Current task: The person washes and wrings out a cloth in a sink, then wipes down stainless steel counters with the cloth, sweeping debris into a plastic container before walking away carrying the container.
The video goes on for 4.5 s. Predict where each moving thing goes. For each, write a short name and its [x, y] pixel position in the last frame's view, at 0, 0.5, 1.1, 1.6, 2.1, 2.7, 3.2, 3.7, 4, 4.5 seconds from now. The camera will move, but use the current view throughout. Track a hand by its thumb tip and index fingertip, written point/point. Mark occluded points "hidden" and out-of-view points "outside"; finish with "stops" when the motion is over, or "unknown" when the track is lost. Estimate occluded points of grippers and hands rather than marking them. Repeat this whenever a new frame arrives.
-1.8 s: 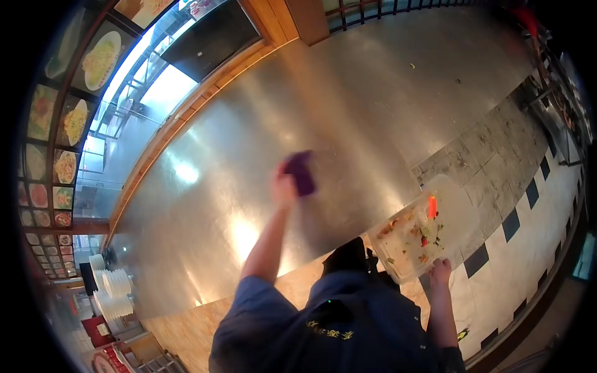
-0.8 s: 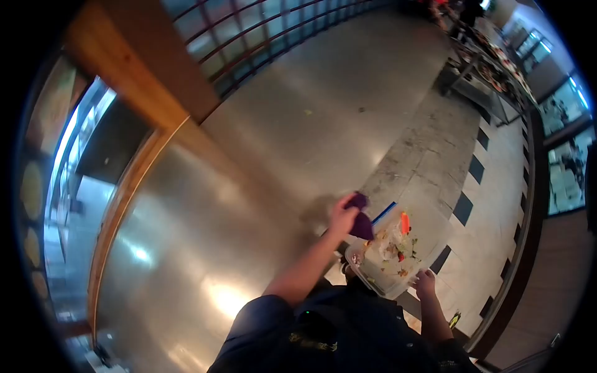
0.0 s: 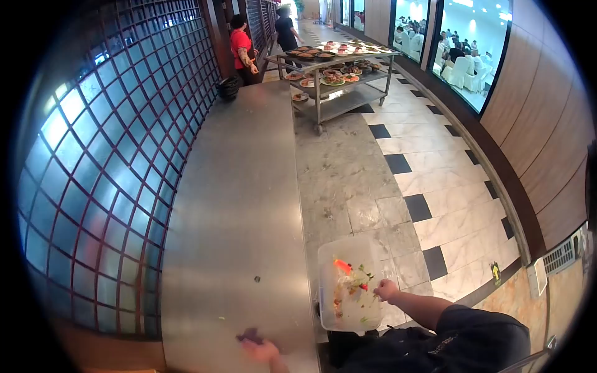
purple cloth: [250, 337] [284, 297] [217, 300] [256, 331] [306, 278] [262, 337] [242, 340] [180, 299] [257, 240] [188, 371]
clear plastic container with food scraps: [350, 283] [310, 258] [276, 280] [272, 288] [282, 298] [293, 293] [296, 248] [267, 257] [251, 249] [267, 238]
left hand: [260, 340]/[243, 340] [279, 307]/[271, 300] [224, 311]/[215, 306] [261, 337]/[247, 331] [307, 285]/[293, 277] [285, 336]/[279, 334] [250, 347]/[235, 349] [190, 300]/[183, 300] [265, 229]/[263, 225] [179, 366]/[178, 371]
right hand: [374, 291]/[379, 291] [366, 269]/[370, 268] [355, 270]/[355, 268] [352, 269]/[354, 266] [352, 264]/[353, 261] [357, 261]/[357, 258] [363, 236]/[364, 234] [341, 238]/[343, 236] [321, 231]/[323, 228] [330, 218]/[332, 215]

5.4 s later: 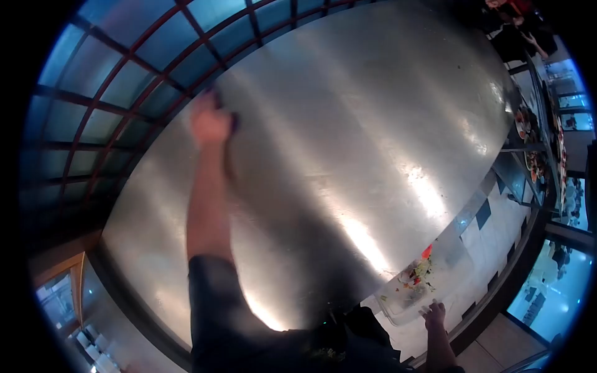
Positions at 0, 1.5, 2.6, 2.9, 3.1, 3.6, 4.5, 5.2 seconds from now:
purple cloth: [222, 112] [343, 263] stops
clear plastic container with food scraps: [423, 280] hidden [542, 43] stops
stack of black bowls: hidden hidden [511, 9] [510, 49] [509, 60] [500, 69] stops
left hand: [222, 115]/[212, 99] [471, 215]/[455, 187] [495, 19]/outside [495, 45]/[477, 41] [467, 17]/[449, 23] [453, 0]/[446, 1] outside [504, 106]/[491, 95]
right hand: [431, 304]/[434, 299] [530, 216]/[526, 207] [503, 32]/[496, 27] [511, 73]/[505, 66] [515, 75]/[508, 70] outside outside [516, 80]/[506, 83]

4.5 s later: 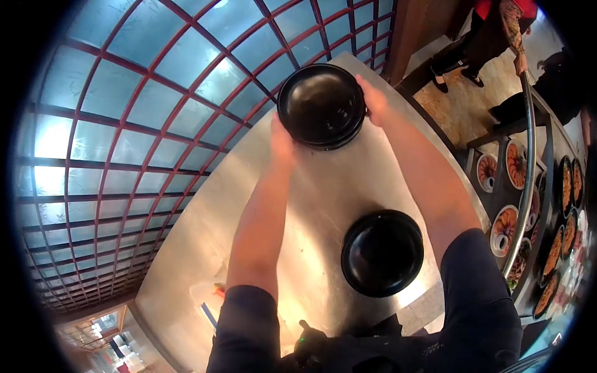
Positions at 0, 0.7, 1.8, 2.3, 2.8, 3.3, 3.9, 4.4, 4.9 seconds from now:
purple cloth: [219, 343] [219, 343] [206, 354] [217, 352] [222, 339] [190, 275] outside [221, 348] [239, 348]
clear plastic container with food scraps: [216, 306] [216, 306] outside outside outside outside outside outside outside
left hand: [274, 115]/[286, 112] [206, 342]/[199, 336] [196, 356]/[194, 348] [182, 341]/[170, 332] [219, 340]/[209, 331] [192, 276]/[186, 264] outside [223, 355]/[219, 343] [257, 363]/[248, 352]
right hand: [361, 78]/[356, 84] [405, 272]/[394, 268] outside outside outside outside outside outside outside

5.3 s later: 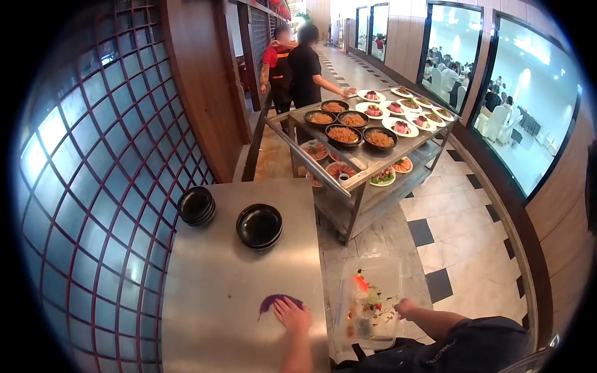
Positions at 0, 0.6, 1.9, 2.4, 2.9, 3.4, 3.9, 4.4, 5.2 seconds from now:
purple cloth: [279, 303] [259, 344] [181, 326] [285, 282] [178, 338] [206, 247] [301, 258] [289, 339] [417, 223]
clear plastic container with food scraps: [369, 301] [355, 277] [357, 273] [356, 275] [360, 274] [358, 272] [358, 271] [363, 275] [392, 252]
left hand: [303, 305]/[284, 298] [276, 338]/[253, 339] [190, 329]/[178, 327] [285, 291]/[281, 283] [169, 337]/[160, 336] [203, 247]/[202, 238] [303, 262]/[302, 253] [283, 349]/[273, 346] [413, 227]/[412, 216]
right hand: [396, 308]/[398, 310] [380, 279]/[383, 279] [375, 270]/[375, 267] [373, 269]/[373, 268] [372, 269]/[374, 268] [373, 269]/[375, 267] [376, 269]/[376, 268] [390, 272]/[387, 270] [410, 258]/[411, 259]

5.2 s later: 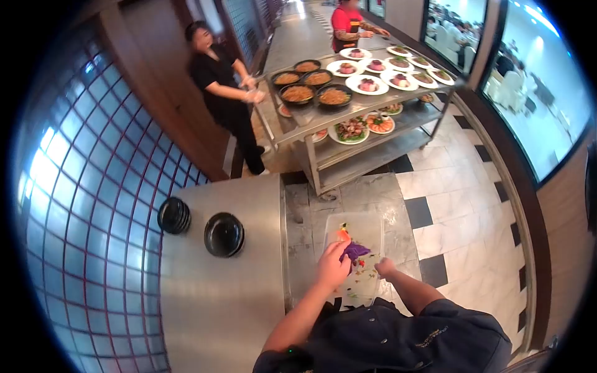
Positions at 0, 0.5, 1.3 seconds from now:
purple cloth: [354, 252] [447, 284] hidden
clear plastic container with food scraps: [354, 257] [409, 272] outside
left hand: [348, 257]/[348, 241] [450, 280]/[455, 276] [434, 296]/[430, 300]
right hand: [376, 267]/[379, 266] [419, 300]/[419, 300] outside

